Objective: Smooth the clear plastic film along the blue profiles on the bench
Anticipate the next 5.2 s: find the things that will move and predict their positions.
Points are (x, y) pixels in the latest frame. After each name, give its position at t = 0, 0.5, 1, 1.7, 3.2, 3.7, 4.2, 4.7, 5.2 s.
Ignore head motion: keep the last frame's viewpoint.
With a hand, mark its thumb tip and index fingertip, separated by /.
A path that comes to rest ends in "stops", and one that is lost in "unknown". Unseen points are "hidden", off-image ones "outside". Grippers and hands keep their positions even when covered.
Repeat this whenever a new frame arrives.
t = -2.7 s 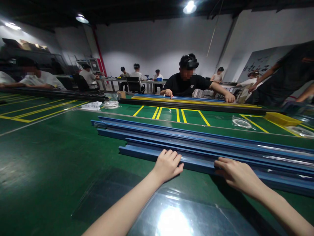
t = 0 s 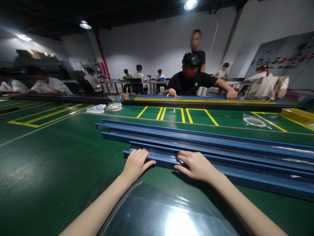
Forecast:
long blue channel profile: (218, 168) (220, 171) (220, 171) (219, 170) (232, 173) (248, 178) (250, 178) (231, 173) (219, 174)
left hand: (155, 162)/(147, 159) (153, 159)/(152, 153) (152, 158)/(150, 154) (151, 157)/(149, 157) (146, 151)/(144, 155) (199, 160)/(198, 158) (222, 164)/(210, 157) (186, 158)/(182, 152) (155, 155)/(156, 149)
right hand: (176, 166)/(180, 165) (176, 168)/(176, 163) (178, 167)/(177, 165) (179, 166)/(178, 167) (180, 167)/(179, 168) (229, 165)/(224, 163) (240, 166)/(236, 163) (256, 168)/(250, 165) (233, 166)/(232, 167)

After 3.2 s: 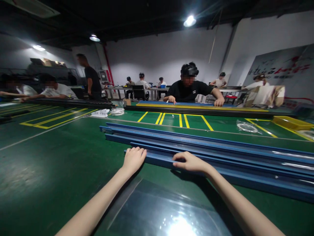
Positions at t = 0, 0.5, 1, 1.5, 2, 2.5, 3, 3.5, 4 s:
long blue channel profile: (218, 170) (234, 175) (237, 176) (221, 173) (210, 172) (206, 168) (201, 160) (201, 153) (206, 151)
left hand: (145, 151)/(143, 155) (191, 159)/(190, 158) (211, 163)/(202, 158) (180, 158)/(177, 153) (153, 155)/(154, 150) (147, 150)/(148, 144) (148, 145)/(148, 141) (148, 141)/(149, 137) (148, 138)/(150, 133)
right hand: (174, 165)/(173, 166) (216, 163)/(213, 162) (226, 165)/(225, 163) (241, 167)/(238, 165) (221, 165)/(221, 166) (213, 162)/(210, 154) (211, 155)/(210, 154) (207, 148)/(206, 148) (203, 145)/(202, 145)

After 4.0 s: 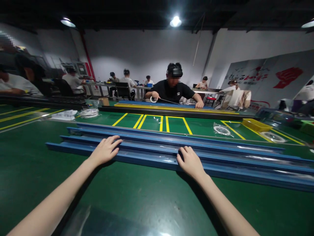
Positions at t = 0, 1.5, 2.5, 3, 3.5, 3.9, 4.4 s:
long blue channel profile: (180, 140) (175, 127) (162, 178) (159, 180) (130, 176) (117, 175) (92, 172)
left hand: (118, 147)/(122, 141) (167, 128)/(162, 121) (140, 178)/(137, 157) (136, 180)/(135, 161) (109, 174)/(114, 159) (135, 175)/(140, 167) (166, 176)/(165, 170)
right hand: (178, 154)/(178, 153) (176, 131)/(182, 124) (154, 187)/(166, 167) (161, 188)/(166, 166) (233, 180)/(232, 181) (220, 177)/(220, 183) (175, 169)/(176, 174)

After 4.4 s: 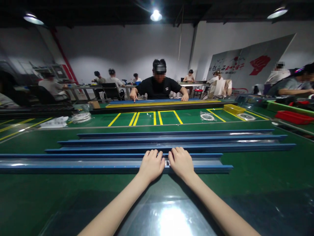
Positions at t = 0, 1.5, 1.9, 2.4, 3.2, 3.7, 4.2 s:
long blue channel profile: (101, 164) (106, 165) (101, 169) (101, 169) (101, 169) (101, 169) (107, 167)
clear plastic film strip: (159, 217) (165, 221) (165, 227) (163, 227) (153, 189) (136, 161) (127, 163)
left hand: (163, 158)/(162, 155) (160, 169)/(162, 159) (166, 195)/(166, 188) (162, 204)/(158, 198) (139, 180)/(134, 186) (127, 152)/(127, 145) (174, 162)/(174, 155)
right hand: (170, 152)/(171, 156) (212, 213)/(207, 201) (213, 212)/(206, 200) (211, 198)/(206, 203) (230, 156)/(224, 155) (195, 148)/(194, 148) (177, 151)/(176, 153)

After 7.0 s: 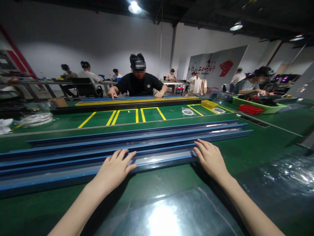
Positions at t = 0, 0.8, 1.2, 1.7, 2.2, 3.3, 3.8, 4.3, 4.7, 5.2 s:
long blue channel profile: (91, 174) (92, 173) (91, 172) (93, 172) (91, 173) (95, 174) (100, 172) (111, 169) stops
clear plastic film strip: (103, 169) (103, 168) (103, 168) (104, 168) (103, 168) (106, 169) (109, 167) (117, 165) stops
left hand: (133, 164)/(135, 152) (143, 164)/(144, 152) (119, 163)/(123, 154) (137, 164)/(138, 152) (135, 159)/(135, 148) (154, 171)/(155, 158) (163, 164)/(160, 159) (171, 167)/(174, 157) stops
right hand: (195, 149)/(194, 143) (191, 152)/(189, 145) (189, 153)/(188, 147) (188, 154)/(187, 147) unknown

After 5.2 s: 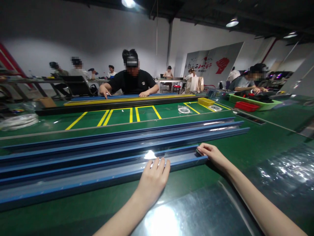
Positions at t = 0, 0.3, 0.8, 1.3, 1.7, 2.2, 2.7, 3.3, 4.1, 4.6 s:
left hand: (163, 170)/(169, 162) (162, 169)/(169, 161) (163, 167)/(166, 164) (165, 169)/(167, 163) (165, 170)/(165, 168) (165, 170)/(164, 170) (165, 170)/(164, 170) (164, 170)/(163, 169) stops

